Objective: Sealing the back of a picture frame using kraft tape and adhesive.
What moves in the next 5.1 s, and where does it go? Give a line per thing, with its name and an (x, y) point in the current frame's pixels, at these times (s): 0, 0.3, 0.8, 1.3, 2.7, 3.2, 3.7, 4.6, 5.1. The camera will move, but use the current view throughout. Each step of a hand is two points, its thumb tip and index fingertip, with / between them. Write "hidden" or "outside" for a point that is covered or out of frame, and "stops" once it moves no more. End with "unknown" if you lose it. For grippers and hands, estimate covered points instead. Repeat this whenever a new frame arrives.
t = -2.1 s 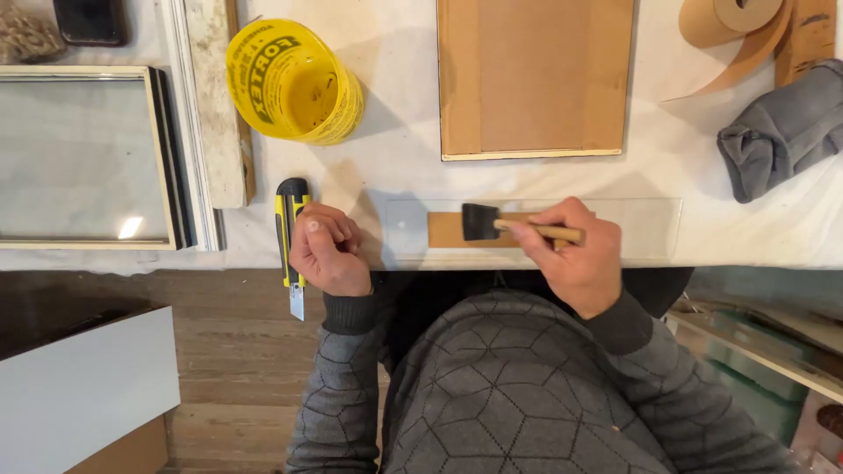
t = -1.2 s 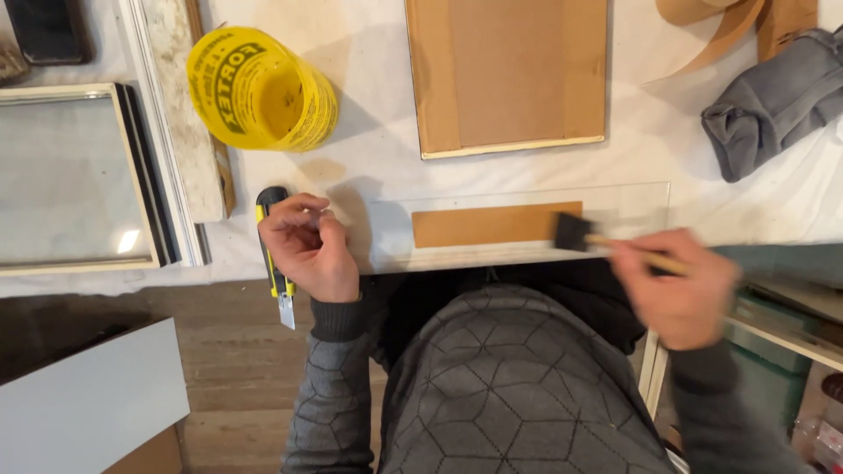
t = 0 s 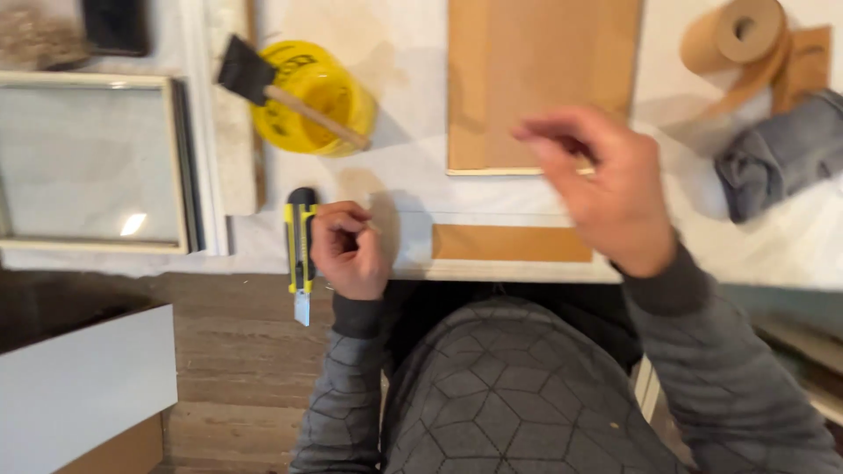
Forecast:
cut strip of kraft tape: (511, 244) (511, 244) (506, 245) (510, 249) (534, 153) stops
left hand: (364, 229)/(356, 227) (369, 221)/(348, 213) (367, 217)/(336, 198) (405, 243)/(402, 231) (448, 154)/(421, 143) (448, 156)/(422, 143) (444, 154)/(421, 142) (447, 156)/(425, 142) (446, 171)/(449, 154)
right hand: (540, 145)/(531, 126) (668, 272)/(647, 254) (616, 277)/(606, 256) (602, 259)/(587, 248) (613, 148)/(626, 150) stops

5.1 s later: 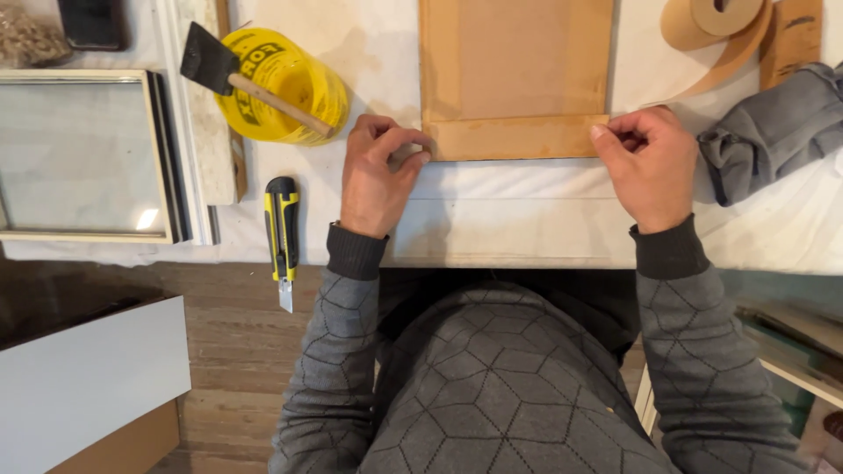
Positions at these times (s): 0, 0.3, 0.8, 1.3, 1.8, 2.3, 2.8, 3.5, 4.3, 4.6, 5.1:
grey cloth: (773, 132) (773, 132) (773, 132) (773, 132) (773, 132) (773, 132) (773, 132) (797, 196) (535, 238) (543, 272) (549, 270)
left hand: (422, 158)/(423, 140) (423, 155)/(422, 138) (425, 156)/(423, 139) (424, 157)/(424, 139) (424, 157)/(424, 139) (423, 157)/(422, 138) (424, 157)/(423, 138) (424, 158)/(421, 140) (526, 242)/(525, 219) (484, 261)/(520, 259) (532, 276)/(536, 219)
right hand: (598, 128)/(613, 132) (600, 133)/(613, 132) (599, 137)/(612, 134) (610, 153)/(626, 144) (600, 151)/(623, 146) (545, 182)/(561, 139) (547, 227)/(604, 155) (715, 260)/(717, 226) (582, 233)/(549, 210) (585, 265)/(590, 277) (591, 282)/(589, 199)

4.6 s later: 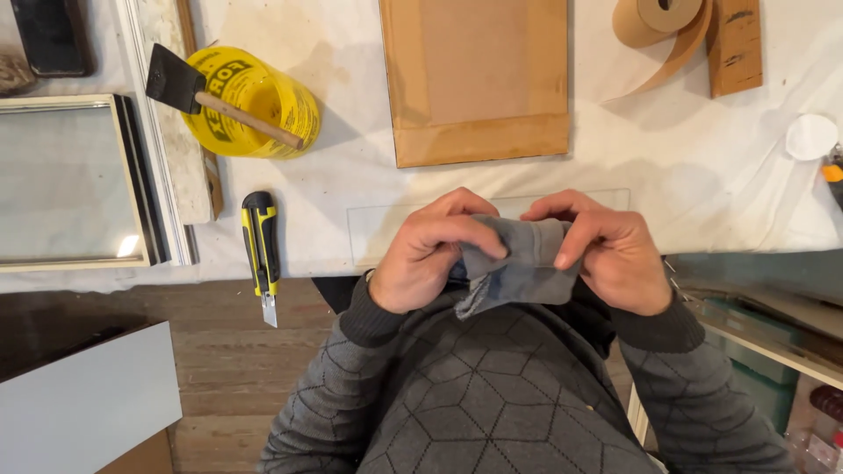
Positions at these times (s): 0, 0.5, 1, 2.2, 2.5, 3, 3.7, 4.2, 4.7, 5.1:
grey cloth: (519, 263) (523, 261) (530, 223) (576, 121) (627, 97) (630, 77) (628, 81) (628, 81) (577, 114) (572, 117)
left hand: (460, 257)/(493, 252) (507, 268)/(504, 211) (523, 270)/(495, 251) (393, 160)/(390, 140) (380, 151)/(381, 131) (386, 141)/(388, 118) (545, 171)/(560, 115) (559, 157)/(558, 115) (383, 109)/(381, 78) (375, 119)/(374, 66)
right hand: (562, 254)/(566, 265) (563, 269)/(556, 188) (537, 241)/(556, 178) (561, 138)/(565, 108) (601, 125)/(609, 100) (604, 116)/(598, 99) (606, 124)/(599, 103) (605, 125)/(598, 106) (566, 152)/(555, 128) (555, 156)/(547, 132)

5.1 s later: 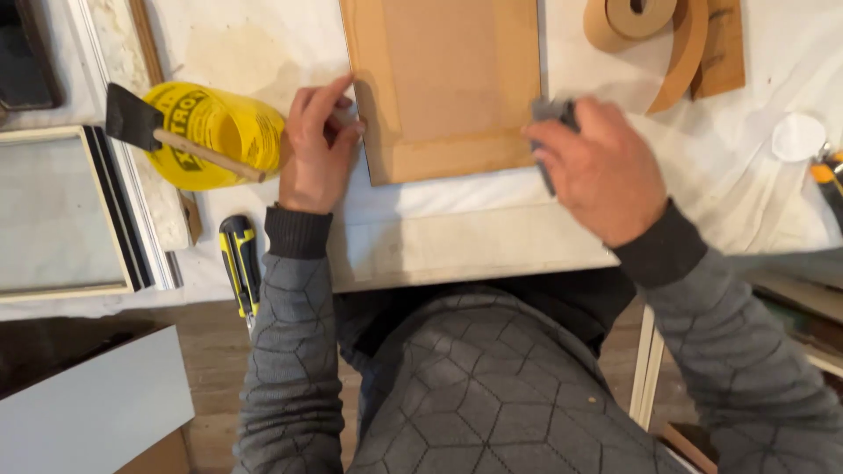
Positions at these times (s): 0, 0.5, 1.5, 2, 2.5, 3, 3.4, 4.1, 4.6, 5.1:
grey cloth: (552, 125) (445, 136) (515, 134) (466, 140) (386, 180) (476, 132) (594, 163) (541, 202) (571, 165) (505, 162)
left hand: (356, 131)/(353, 79) (366, 128)/(359, 78) (362, 131)/(346, 77) (359, 130)/(345, 78) (349, 130)/(341, 80) (352, 123)/(335, 77) (402, 164)/(355, 94) (402, 171)/(354, 96) (379, 166)/(345, 94) (371, 187)/(356, 109)
right hand: (538, 163)/(529, 139) (449, 172)/(435, 159) (504, 173)/(487, 162) (463, 162)/(448, 109) (408, 177)/(386, 175) (479, 144)/(471, 117) (586, 165)/(596, 139) (544, 211)/(511, 159) (568, 178)/(554, 132) (534, 164)/(500, 151)

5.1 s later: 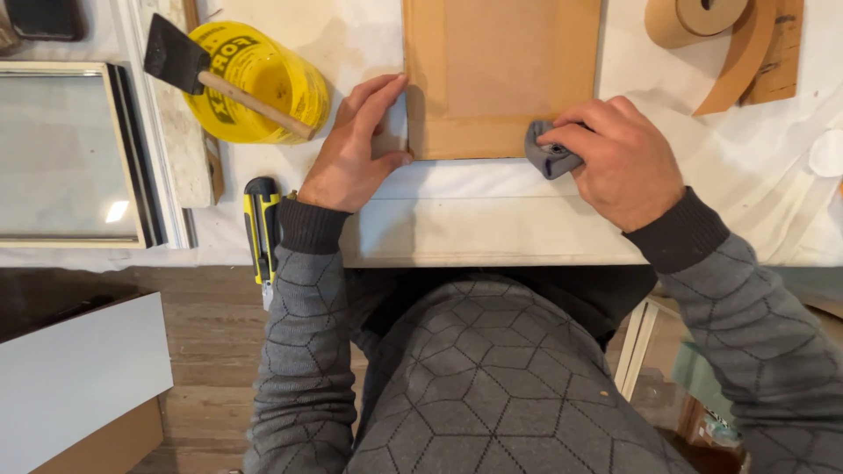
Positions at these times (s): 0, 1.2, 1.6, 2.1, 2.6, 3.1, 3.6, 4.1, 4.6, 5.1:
grey cloth: (552, 150) (421, 383) outside (621, 245) (716, 161) (754, 160) stops
picture frame with brown backing: (501, 63) (501, 63) (501, 63) (501, 63) (501, 63) (491, 59) (490, 57) (488, 55) (489, 45) outside
left hand: (405, 163)/(403, 78) (397, 145)/(372, 61) (395, 150)/(366, 66) (390, 138)/(358, 60) (390, 151)/(358, 89) (422, 180)/(393, 143) (401, 170)/(379, 134) (405, 174)/(395, 137) (392, 158)/(392, 130) (418, 135)/(383, 75)
right hand: (580, 156)/(548, 139) (544, 272)/(466, 184) unknown

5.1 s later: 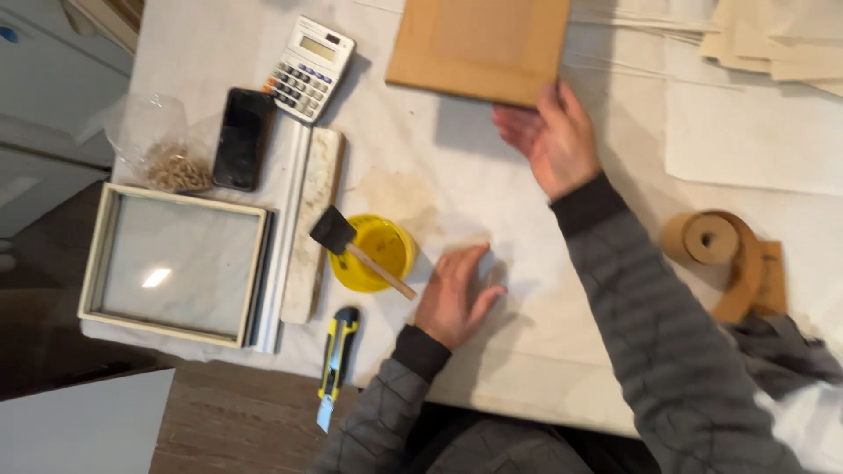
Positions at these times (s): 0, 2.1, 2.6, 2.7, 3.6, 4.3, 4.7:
picture frame with brown backing: (482, 29) outside outside outside hidden hidden outside
bundle of thin white sticks: (619, 37) (619, 37) (619, 37) (619, 37) (619, 37) (550, 73) (541, 83)
left hand: (499, 289)/(481, 244) (514, 297)/(482, 250) (516, 303)/(484, 254) (517, 301)/(484, 254) (517, 300)/(484, 251) (519, 296)/(488, 246) (513, 294)/(480, 247)
right hand: (550, 86)/(531, 79) outside outside outside outside (475, 78)/(486, 16) (480, 58)/(490, 16)

